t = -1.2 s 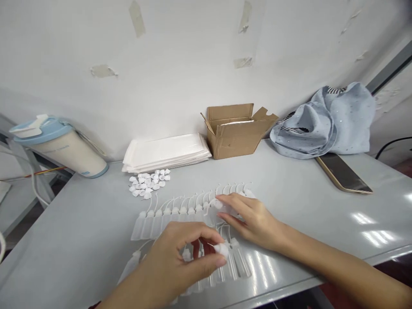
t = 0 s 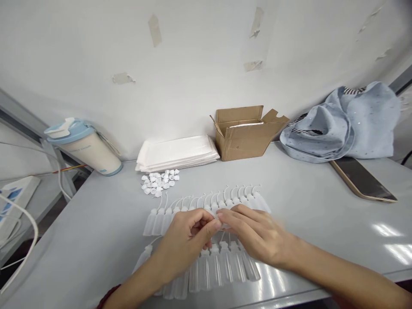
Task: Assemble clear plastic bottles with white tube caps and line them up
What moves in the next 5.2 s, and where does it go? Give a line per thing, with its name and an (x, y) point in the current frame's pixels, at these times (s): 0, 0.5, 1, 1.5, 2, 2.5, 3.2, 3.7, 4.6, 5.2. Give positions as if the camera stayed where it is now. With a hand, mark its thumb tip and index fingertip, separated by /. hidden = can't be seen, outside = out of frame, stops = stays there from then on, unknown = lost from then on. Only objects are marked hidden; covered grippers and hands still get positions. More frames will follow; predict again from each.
clear plastic bottle with tube: (227, 223) (228, 221) (226, 222) (225, 221) (219, 227) (219, 226) (227, 226) (229, 227) (228, 213) (247, 165)
small white cap: (217, 221) (217, 222) (215, 223) (218, 223) (215, 226) (214, 227) (217, 230) (221, 234) (219, 215) (241, 162)
left hand: (221, 221)/(220, 235) (222, 224)/(222, 229) (220, 226)/(217, 231) (219, 227)/(209, 245) (218, 225)/(211, 247) (219, 231)/(213, 245) (222, 234)/(215, 246) (218, 237)/(219, 241) (208, 219)/(206, 222) (155, 194)/(157, 194)
right hand: (231, 226)/(220, 219) (230, 225)/(220, 216) (231, 225)/(217, 215) (233, 226)/(220, 214) (231, 228)/(217, 218) (229, 230)/(216, 223) (231, 238)/(224, 220) (229, 232)/(223, 233) (232, 211)/(221, 213) (248, 169)/(254, 172)

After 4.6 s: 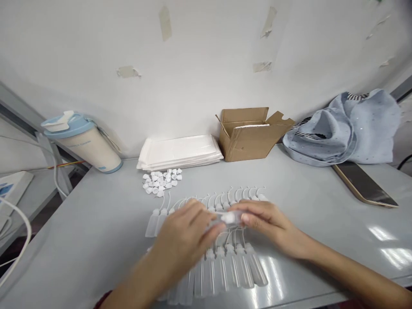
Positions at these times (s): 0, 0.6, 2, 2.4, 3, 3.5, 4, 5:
clear plastic bottle with tube: (239, 216) (253, 166) (243, 165) stops
small white cap: (229, 218) (246, 163) (238, 169) stops
clear plastic bottle with tube: (257, 266) (257, 266) (257, 267) (262, 266) (268, 232) (236, 228) stops
small white cap: hidden (159, 193) (171, 189) (176, 189) (195, 201) (215, 223) (221, 230) (221, 229)
left hand: (215, 222)/(212, 225) (157, 194)/(158, 194) (172, 191)/(169, 190) (176, 192)/(175, 191) (195, 204)/(193, 203) (216, 227)/(218, 224) (222, 231)/(219, 244) (222, 229)/(222, 240)
right hand: (240, 213)/(228, 215) (253, 171)/(258, 174) (257, 263)/(284, 265) (259, 264)/(286, 260) (263, 239)/(279, 245) (235, 226)/(229, 238) (231, 239)/(225, 223) (236, 238)/(232, 227)

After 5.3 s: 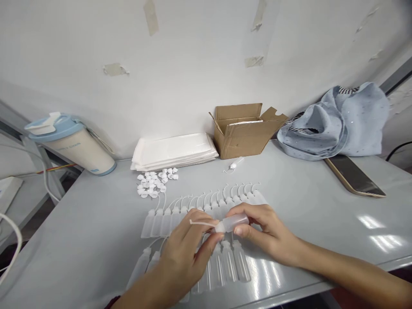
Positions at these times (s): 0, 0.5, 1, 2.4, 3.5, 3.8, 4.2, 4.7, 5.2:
clear plastic bottle with tube: (234, 222) (234, 230) (229, 226) (228, 231) (246, 172) (246, 171) (241, 169) (241, 173) (241, 173)
small white cap: (220, 227) (218, 237) (217, 234) (219, 239) (236, 173) (238, 172) (233, 170) (234, 174) (234, 174)
small white cap: hidden hidden hidden hidden (152, 193) (156, 196) (155, 195) (169, 190) (181, 199)
left hand: (215, 232)/(220, 232) (218, 240)/(211, 264) (218, 238)/(217, 249) (216, 237)/(217, 248) (155, 190)/(158, 192) (157, 194)/(156, 199) (155, 196)/(157, 201) (171, 190)/(169, 184) (184, 198)/(184, 195)
right hand: (232, 227)/(227, 227) (233, 237)/(226, 234) (228, 230)/(222, 229) (232, 229)/(224, 233) (247, 177)/(244, 171) (245, 173)/(243, 170) (240, 169)/(239, 168) (252, 178)/(251, 183) (265, 194)/(276, 201)

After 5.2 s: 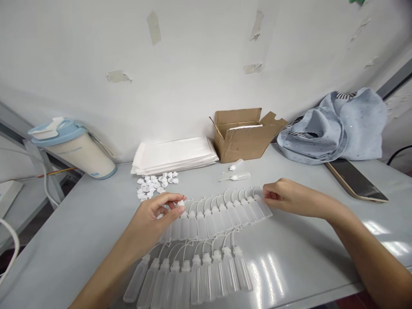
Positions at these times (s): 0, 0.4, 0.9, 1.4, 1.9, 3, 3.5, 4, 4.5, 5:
clear plastic bottle with tube: (264, 206) (265, 205) (264, 193) (230, 242) (228, 242) (228, 238) (228, 238) (227, 241) (229, 243) (227, 230)
small white cap: (181, 203) (182, 203) (185, 204) (209, 220) (211, 223) (214, 228) (213, 231) (212, 232) (212, 241) (212, 237)
left hand: (184, 203)/(185, 200) (185, 204)/(185, 200) (190, 204)/(186, 200) (212, 220)/(213, 211) (213, 224)/(212, 220) (213, 235)/(214, 227) (214, 232)/(216, 231) (213, 229)/(215, 232) (216, 245)/(219, 243) (211, 241)/(216, 242)
right hand: (267, 199)/(277, 206) (262, 201)/(281, 212) (257, 190)/(262, 195) (229, 245)/(224, 244) (228, 248)/(217, 248) (229, 238)/(217, 234) (227, 236)/(224, 232) (227, 236)/(227, 233) (229, 234)/(231, 235) (227, 234)/(220, 230)

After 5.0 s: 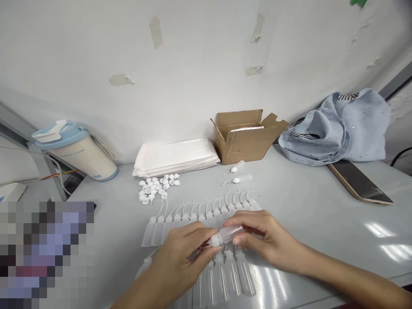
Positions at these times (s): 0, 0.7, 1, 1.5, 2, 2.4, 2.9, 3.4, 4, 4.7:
clear plastic bottle with tube: (229, 233) (232, 230) (234, 236) (230, 231) (232, 233) (232, 230) (232, 235) (233, 241) (233, 233) (234, 239)
left hand: (213, 244)/(218, 245) (217, 239)/(216, 252) (218, 233)/(213, 268) (216, 244)/(222, 239) (219, 244)/(220, 248) (218, 238)/(221, 242) (217, 245)/(218, 250) (222, 239)/(224, 272) (218, 244)/(221, 250) (219, 251)/(213, 266)
right hand: (229, 237)/(222, 233) (232, 229)/(225, 232) (238, 240)/(229, 232) (232, 221)/(228, 232) (232, 231)/(226, 234) (233, 225)/(226, 230) (233, 232)/(225, 235) (239, 251)/(226, 234) (234, 234)/(225, 237) (241, 244)/(225, 234)

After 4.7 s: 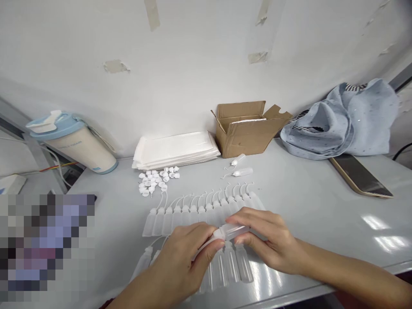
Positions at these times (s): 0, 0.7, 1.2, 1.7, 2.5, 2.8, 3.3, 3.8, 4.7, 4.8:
clear plastic bottle with tube: (234, 230) (233, 220) (250, 161) (245, 165) stops
small white cap: (219, 234) (219, 223) (240, 161) (237, 164) stops
clear plastic bottle with tube: (257, 201) (257, 201) (257, 201) (257, 201) (257, 201) (259, 204) (261, 192) (232, 232) (233, 248) (233, 246)
small white cap: hidden hidden (164, 186) (169, 188) (178, 188) (182, 191) (191, 196) (215, 224) (223, 252) (223, 249)
left hand: (218, 241)/(213, 256) (209, 229)/(213, 226) (159, 186)/(167, 183) (164, 188)/(171, 184) (179, 193)/(177, 187) (184, 196)/(182, 190) (192, 201)/(192, 197) (216, 229)/(219, 224) (225, 245)/(216, 269) (224, 246)/(218, 266)
right hand: (240, 235)/(225, 225) (234, 219)/(229, 224) (256, 163)/(253, 161) (251, 167)/(251, 165) (254, 193)/(271, 205) (256, 199)/(273, 208) (253, 188)/(261, 197) (230, 238)/(219, 232) (239, 251)/(224, 241) (239, 248)/(224, 238)

